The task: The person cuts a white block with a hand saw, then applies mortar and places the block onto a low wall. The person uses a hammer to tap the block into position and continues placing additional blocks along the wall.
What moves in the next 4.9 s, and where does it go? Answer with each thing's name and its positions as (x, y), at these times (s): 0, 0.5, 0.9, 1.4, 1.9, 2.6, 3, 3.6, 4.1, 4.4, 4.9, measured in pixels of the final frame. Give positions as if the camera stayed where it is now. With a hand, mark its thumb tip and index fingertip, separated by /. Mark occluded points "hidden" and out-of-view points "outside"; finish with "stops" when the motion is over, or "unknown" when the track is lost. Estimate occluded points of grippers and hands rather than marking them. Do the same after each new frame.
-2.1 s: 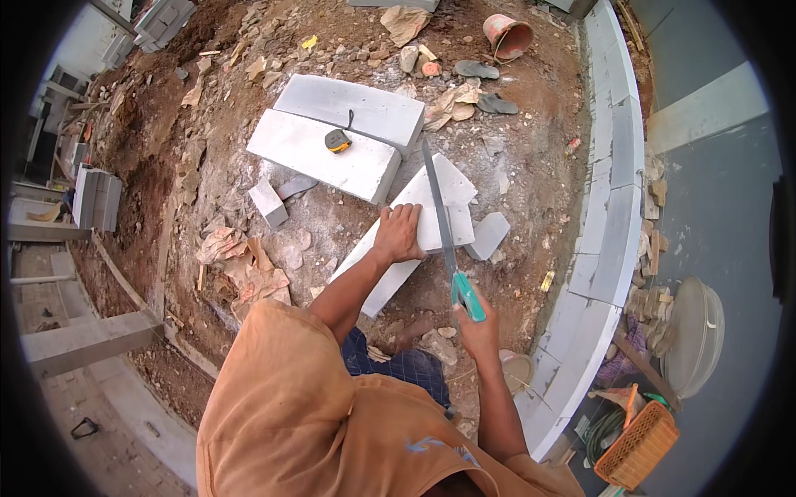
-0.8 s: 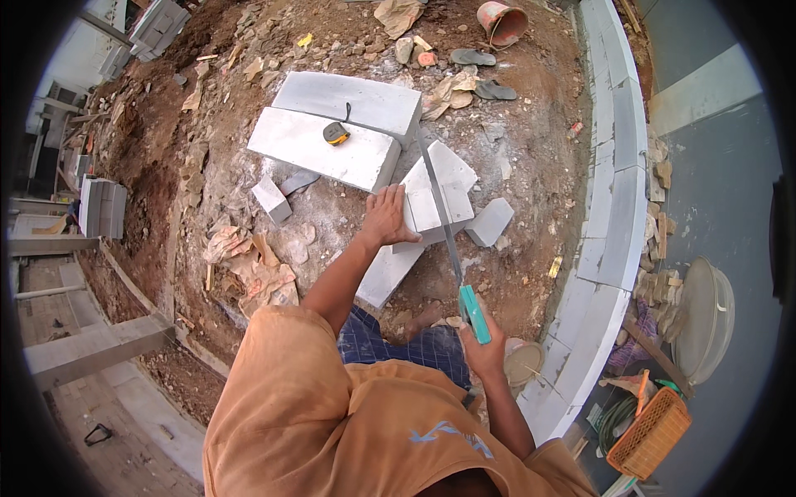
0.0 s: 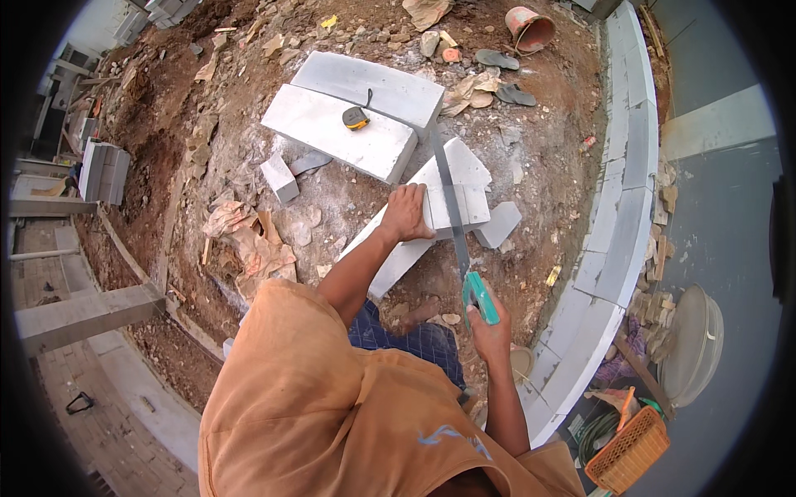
hand saw with teal handle: (459, 239) (458, 231) (457, 235) (455, 235) (457, 239) (460, 248) (464, 257) (458, 273) (472, 264) (460, 269) (459, 261)
left hand: (431, 232)/(423, 185) (433, 230)/(422, 183) (432, 230)/(419, 186) (433, 232)/(418, 187) (433, 236)/(416, 193) (438, 246)/(424, 197) (435, 252)/(419, 203) (432, 242)/(418, 197) (437, 234)/(430, 189) (429, 240)/(418, 192) (431, 242)/(421, 196)
right hand: (471, 312)/(478, 291) (468, 299)/(478, 275) (471, 301)/(481, 279) (468, 308)/(477, 284) (475, 299)/(484, 273) (479, 314)/(488, 289) (479, 334)/(491, 308) (473, 352)/(485, 327) (486, 340)/(494, 316) (469, 347)/(480, 326) (475, 337)/(484, 314)

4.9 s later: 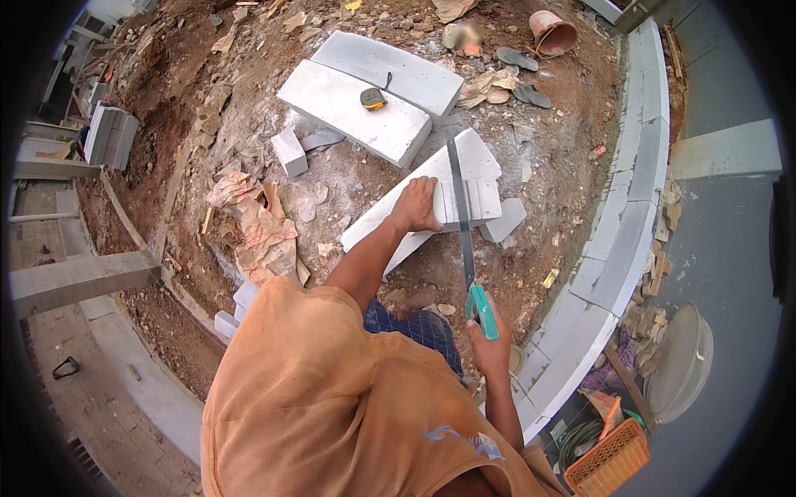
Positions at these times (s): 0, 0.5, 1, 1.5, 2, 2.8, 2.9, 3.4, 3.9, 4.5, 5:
hand saw with teal handle: (466, 246) (469, 276) (472, 285) (475, 245) (462, 218) (462, 246) (462, 247) (464, 236) (450, 243) (463, 261) (466, 252)
white notched concrete block: (458, 204) (457, 197) (457, 199) (456, 201) (458, 207) (460, 216) (461, 215) (463, 213) (448, 205) (464, 216) (461, 220)
left hand: (438, 226)/(433, 180) (438, 218)/(430, 173) (439, 218)/(432, 175) (439, 223)/(425, 180) (439, 229)/(434, 184) (435, 240)/(438, 187) (435, 237)/(438, 187) (436, 232)/(439, 184) (425, 223)/(415, 180) (434, 236)/(439, 190) (434, 242)/(434, 194)
right hand: (475, 323)/(486, 301) (477, 354)/(488, 326) (479, 367)/(488, 341) (491, 314)/(496, 299) (472, 288)/(480, 274) (455, 319)/(467, 303) (454, 323)/(468, 302) (459, 312)/(469, 295) (460, 314)/(470, 294) (459, 341)/(469, 320) (462, 327)/(472, 309)

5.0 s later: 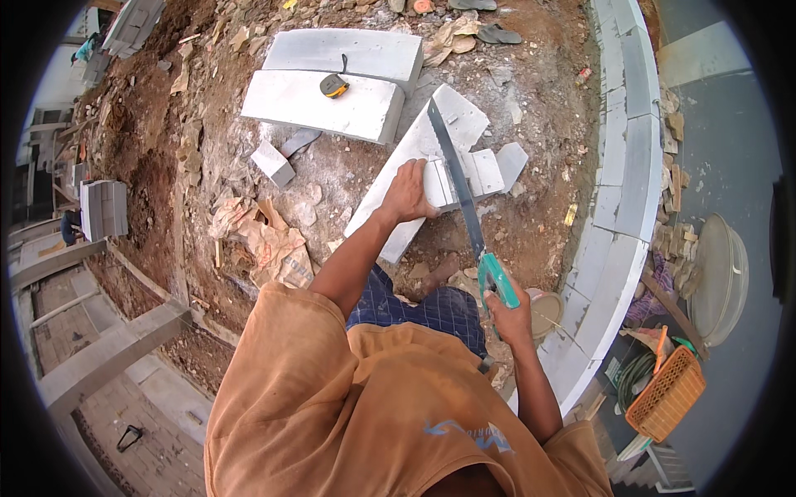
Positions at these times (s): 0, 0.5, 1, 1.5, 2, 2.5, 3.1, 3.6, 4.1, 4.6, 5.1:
hand saw with teal handle: (470, 215) (466, 235) (474, 250) (482, 242) (457, 244) (463, 242) (461, 246) (496, 249) (573, 195) (539, 192) (540, 171)
white notched concrete block: (456, 181) (454, 182) (456, 184) (458, 187) (457, 192) (462, 195) (464, 201) (477, 212) (458, 212) (461, 215) (475, 201)
left hand: (435, 212)/(421, 162) (429, 165)/(418, 157) (426, 171)/(416, 170) (427, 172)/(420, 171) (417, 176)/(418, 174) (426, 180)/(424, 181) (431, 175)/(430, 174) (453, 194)/(450, 192) (435, 186)/(432, 185) (451, 200)/(459, 190) (464, 213)/(474, 191)
right hand: (485, 296)/(491, 274) (479, 324)/(488, 298) (482, 324)/(497, 292) (498, 310)/(510, 279) (464, 325)/(478, 297) (469, 325)/(484, 297) (473, 326)/(473, 293) (510, 328)/(520, 304) (547, 297)/(573, 259) (479, 222)/(507, 202) (490, 194)/(514, 176)

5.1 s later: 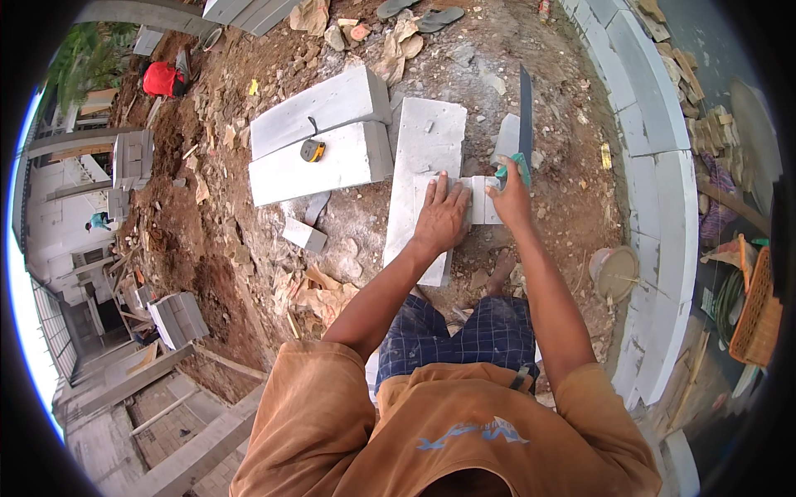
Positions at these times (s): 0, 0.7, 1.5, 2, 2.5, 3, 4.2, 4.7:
hand saw with teal handle: (525, 137) (501, 151) (472, 201) (464, 199) (506, 223) (504, 230) (539, 171) (481, 199)
white notched concrete block: (473, 201) (462, 177) (458, 184) (460, 189) (458, 197) (458, 197) (460, 194) (478, 184)
left hand: (466, 219)/(466, 192) (424, 156)/(415, 152) (409, 164)/(412, 166) (408, 175)/(413, 175) (414, 178)/(415, 176) (420, 177)/(420, 176) (410, 173)/(416, 174) (440, 162)/(433, 163)
right hand: (487, 187)/(501, 156) (513, 235)/(532, 203) (521, 261)/(515, 242) (501, 254)/(500, 232) (521, 307)/(532, 280) (510, 315)/(524, 292) (549, 225)/(557, 201) (500, 304)/(507, 256)

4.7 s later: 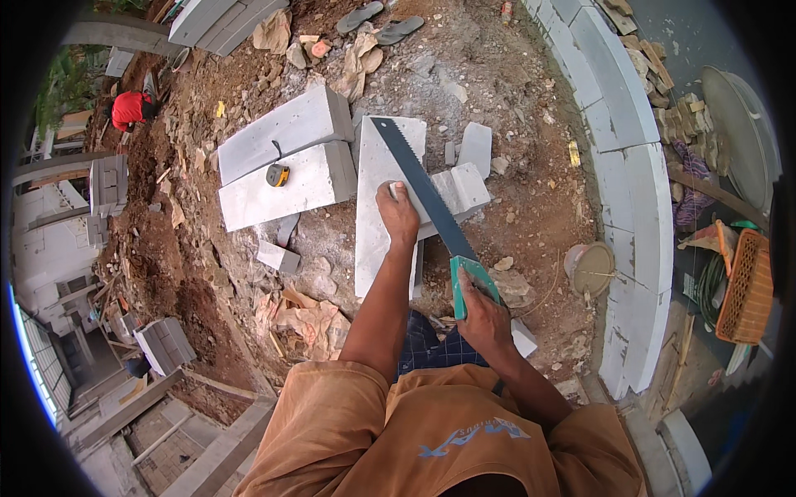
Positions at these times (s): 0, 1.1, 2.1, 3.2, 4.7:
hand saw with teal handle: (439, 217) (485, 229) (447, 172) (472, 171) (476, 170)
white notched concrete block: (438, 200) (433, 192) (422, 124) (425, 128) (423, 135)
left hand: (398, 182)/(392, 183) (440, 213)/(427, 148) (411, 135)/(434, 93) (413, 141)/(431, 99) (399, 152)/(424, 105)
right hand: (467, 317)/(468, 272) (488, 295)/(501, 263) (442, 228)/(454, 204) (458, 221)/(460, 200) (585, 381)/(584, 374)

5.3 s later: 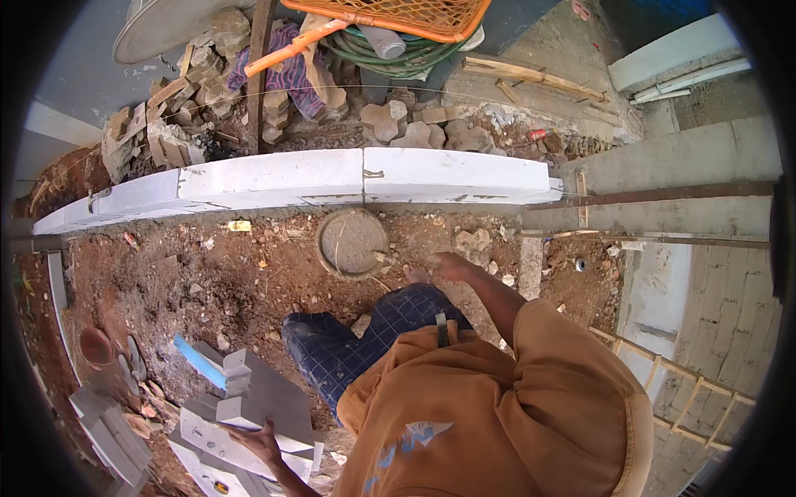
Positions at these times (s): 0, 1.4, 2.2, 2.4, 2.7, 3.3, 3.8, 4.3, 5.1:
white notched concrete block: (261, 400) (372, 350) (369, 346) (374, 341) (395, 331) (423, 299) (410, 295) (414, 284) (460, 244)
mortar-covered trowel: (381, 257) (381, 257) (409, 247) (452, 254) (535, 242) (556, 193) (540, 196) (535, 201) (508, 256)
left hand: (267, 420)/(219, 420) (387, 358)/(346, 369) (382, 352)/(343, 362) (385, 350)/(343, 352) (400, 344)/(360, 327) (424, 323)/(391, 292) (412, 318)/(380, 286) (411, 307)/(394, 268) (453, 259)/(461, 233)
right hand: (434, 279)/(434, 260) (407, 266)/(410, 252) (437, 266)/(435, 266) (479, 282)/(474, 280) (531, 276)/(532, 275) (540, 210)/(539, 209) (521, 208)/(520, 211) (520, 222)/(518, 224) (510, 291)/(509, 288)

